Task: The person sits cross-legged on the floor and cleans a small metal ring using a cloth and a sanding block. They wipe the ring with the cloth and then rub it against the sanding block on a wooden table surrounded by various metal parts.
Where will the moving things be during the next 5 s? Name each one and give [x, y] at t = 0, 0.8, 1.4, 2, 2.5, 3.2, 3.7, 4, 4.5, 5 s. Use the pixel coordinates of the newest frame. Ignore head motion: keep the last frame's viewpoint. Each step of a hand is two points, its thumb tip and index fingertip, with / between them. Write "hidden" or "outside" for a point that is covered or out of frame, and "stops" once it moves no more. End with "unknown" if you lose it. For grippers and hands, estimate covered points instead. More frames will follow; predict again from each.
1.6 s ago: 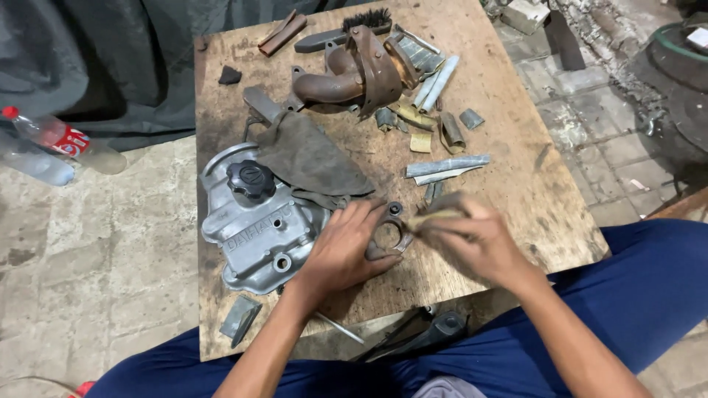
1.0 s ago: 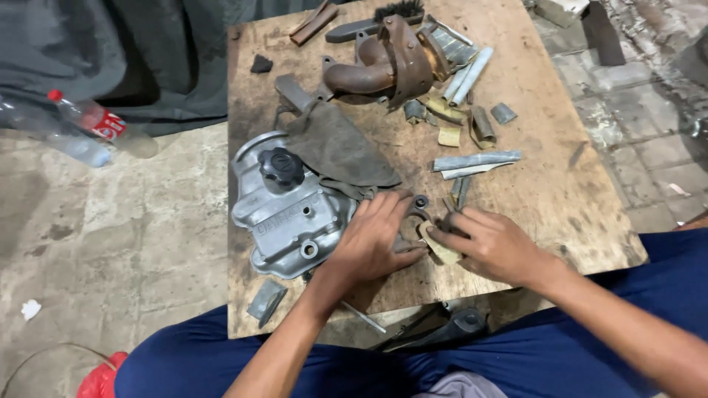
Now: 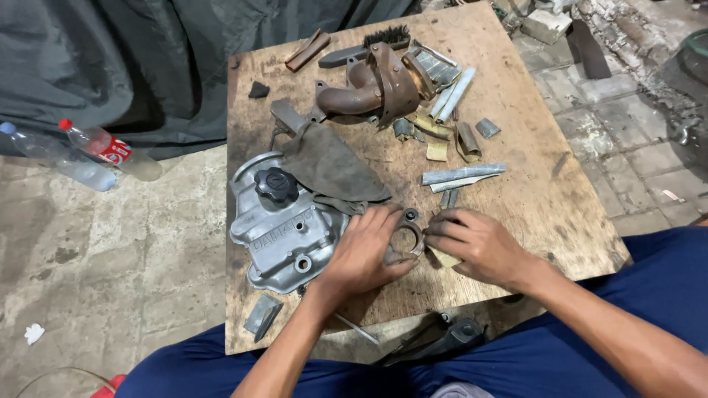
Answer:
right hand: [436, 248]/[430, 242] [436, 246]/[427, 241] [436, 238]/[425, 235] [436, 241]/[428, 236] [446, 241]/[432, 234] [430, 263]/[421, 252] [429, 252]/[423, 245] [431, 249]/[424, 244] [432, 250]/[422, 245] [431, 260]/[420, 256]

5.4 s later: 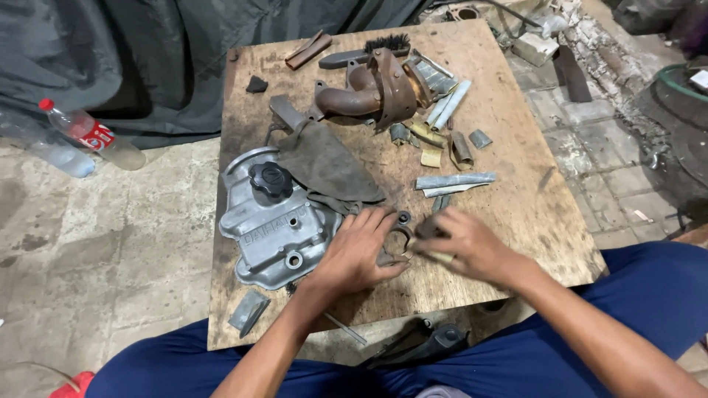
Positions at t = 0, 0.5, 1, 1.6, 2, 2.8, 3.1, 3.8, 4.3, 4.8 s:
folded yellow-backed sandpaper piece: [433, 243] [425, 258] [432, 241] stops
right hand: [421, 250]/[412, 246] [415, 264]/[407, 258] [424, 253]/[412, 248] [428, 258]/[413, 252] [423, 263]/[405, 253] [430, 254]/[416, 248] [426, 258]/[411, 251] [429, 257]/[414, 250] [423, 261]/[407, 253] [426, 262]/[406, 254]

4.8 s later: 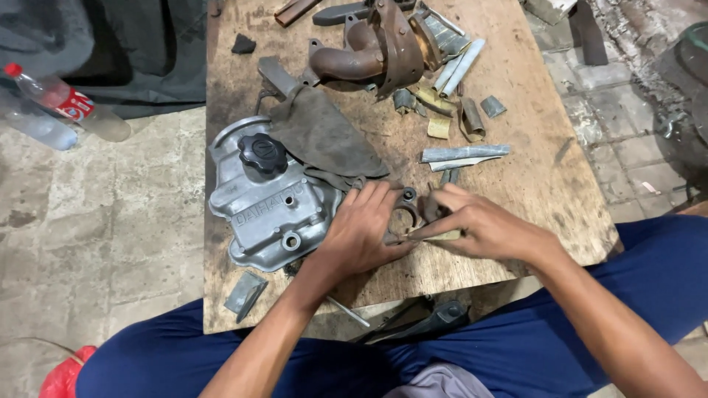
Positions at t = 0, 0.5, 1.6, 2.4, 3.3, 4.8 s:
folded yellow-backed sandpaper piece: [438, 226] [437, 226] [440, 242] [446, 227] [444, 231] [446, 225]
right hand: [434, 245]/[414, 236] [437, 247]/[415, 237] [434, 251]/[417, 244] [432, 236]/[422, 228] [430, 237]/[419, 232] [439, 231]/[428, 225]

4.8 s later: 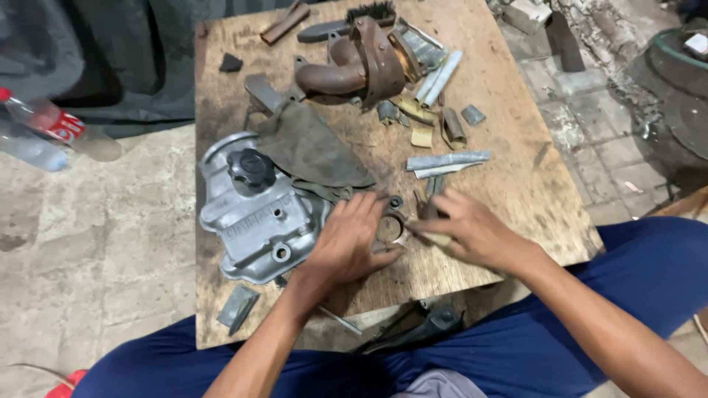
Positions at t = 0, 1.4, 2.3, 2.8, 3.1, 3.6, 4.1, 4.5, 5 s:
folded yellow-backed sandpaper piece: [433, 229] [429, 237] [432, 241] [440, 225] [450, 231] [434, 231] [424, 230] [417, 230] [418, 229]
right hand: [426, 235]/[416, 230] [421, 240]/[407, 236] [420, 248]/[406, 245] [430, 233]/[413, 226] [436, 243]/[418, 229] [417, 245]/[409, 221] [414, 242]/[410, 232] [412, 245]/[407, 235] [411, 244]/[408, 237]

